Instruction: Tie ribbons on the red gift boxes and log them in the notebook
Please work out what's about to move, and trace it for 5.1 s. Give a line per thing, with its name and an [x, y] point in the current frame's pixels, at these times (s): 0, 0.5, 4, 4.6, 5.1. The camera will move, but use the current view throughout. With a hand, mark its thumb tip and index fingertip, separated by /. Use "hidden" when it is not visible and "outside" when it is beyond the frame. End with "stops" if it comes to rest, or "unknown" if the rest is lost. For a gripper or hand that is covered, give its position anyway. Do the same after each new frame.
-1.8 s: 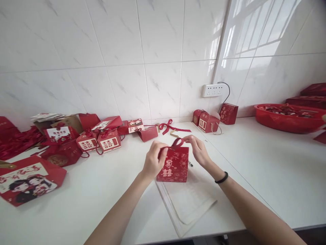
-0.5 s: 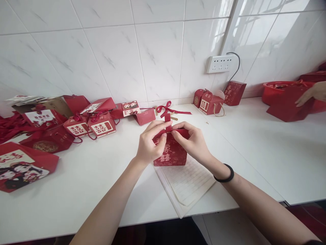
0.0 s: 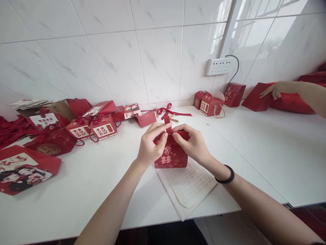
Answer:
black and clear pen: hidden hidden [171, 150] [180, 143] [184, 141]
right hand: [174, 133]/[172, 133] [175, 134]/[172, 132] [171, 153]/[170, 152] [173, 138]/[171, 142] [170, 144]/[173, 148]

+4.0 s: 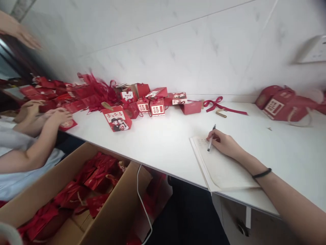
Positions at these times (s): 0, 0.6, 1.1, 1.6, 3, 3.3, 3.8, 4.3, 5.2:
red gift box with cartoon couple and gold ribbon: [117, 119] [117, 119] [117, 119] [117, 119] [117, 119] [117, 119] [117, 119] [117, 121] [213, 138]
black and clear pen: [211, 137] [227, 132] [231, 132] [230, 134] [238, 129] [241, 136] [235, 141] stops
right hand: [211, 140]/[209, 139] [219, 125]/[214, 129] [212, 132]/[214, 136] [210, 135]/[218, 140] [219, 130]/[228, 136] [229, 126]/[228, 126] [236, 128]/[234, 126] [235, 131]/[231, 131] [250, 116]/[243, 118]

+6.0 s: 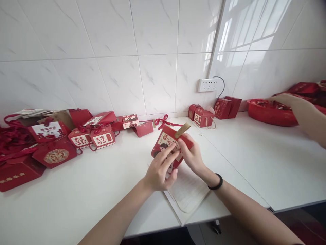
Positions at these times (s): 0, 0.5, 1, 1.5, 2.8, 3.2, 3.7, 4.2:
red gift box with cartoon couple and gold ribbon: [170, 147] [188, 138] [169, 166] stops
lined notebook: [185, 191] [170, 177] [159, 188] stops
left hand: [176, 171]/[180, 154] [161, 177]/[167, 168] [166, 147]/[160, 144] [162, 151]/[169, 145] stops
right hand: [179, 139]/[175, 138] [202, 126]/[204, 124] [171, 148]/[174, 149] [173, 152]/[167, 150] [172, 149]/[172, 146] [170, 149]/[172, 149] stops

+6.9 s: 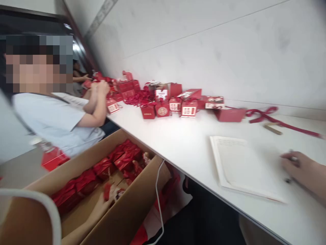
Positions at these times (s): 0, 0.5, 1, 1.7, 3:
black and clear pen: hidden [285, 158] [242, 158] [279, 156] [278, 155]

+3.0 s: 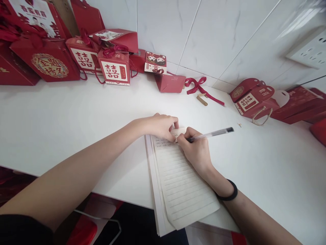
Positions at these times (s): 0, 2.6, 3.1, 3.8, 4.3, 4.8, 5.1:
red gift box with traditional wedding illustration: [171, 83] [166, 101] [176, 111] [195, 99] [202, 109] [198, 111] [189, 124]
lined notebook: [181, 182] [181, 182] [181, 182] [181, 182] [181, 193] [144, 139] [138, 153]
black and clear pen: [205, 135] [289, 192] stops
left hand: [175, 142]/[176, 130] [160, 88]/[160, 94] [167, 95]/[165, 96] [179, 106]/[177, 112] [201, 160]/[198, 145] [156, 118]/[167, 115] [183, 98]/[187, 98]

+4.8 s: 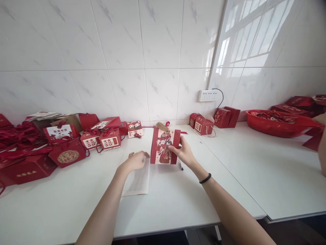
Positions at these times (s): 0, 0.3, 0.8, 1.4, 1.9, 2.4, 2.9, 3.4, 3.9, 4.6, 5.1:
red gift box with traditional wedding illustration: [165, 146] [162, 156] [165, 163] [165, 167] [165, 169] stops
lined notebook: [137, 177] [129, 175] stops
left hand: [143, 161]/[150, 156] [149, 145]/[152, 143] [161, 147]/[165, 138] [157, 149]/[157, 150] [164, 147]/[166, 145] [162, 147]/[167, 141] [163, 146]/[165, 143] [162, 152]/[168, 141] [161, 151]/[168, 141] [162, 151]/[164, 136] [161, 152]/[165, 136]
right hand: [169, 146]/[173, 138] [166, 155]/[165, 145] [169, 144]/[169, 141] [167, 151]/[167, 153] [167, 153]/[167, 149] [168, 151]/[167, 153] [167, 150]/[165, 152] [168, 150]/[167, 152] stops

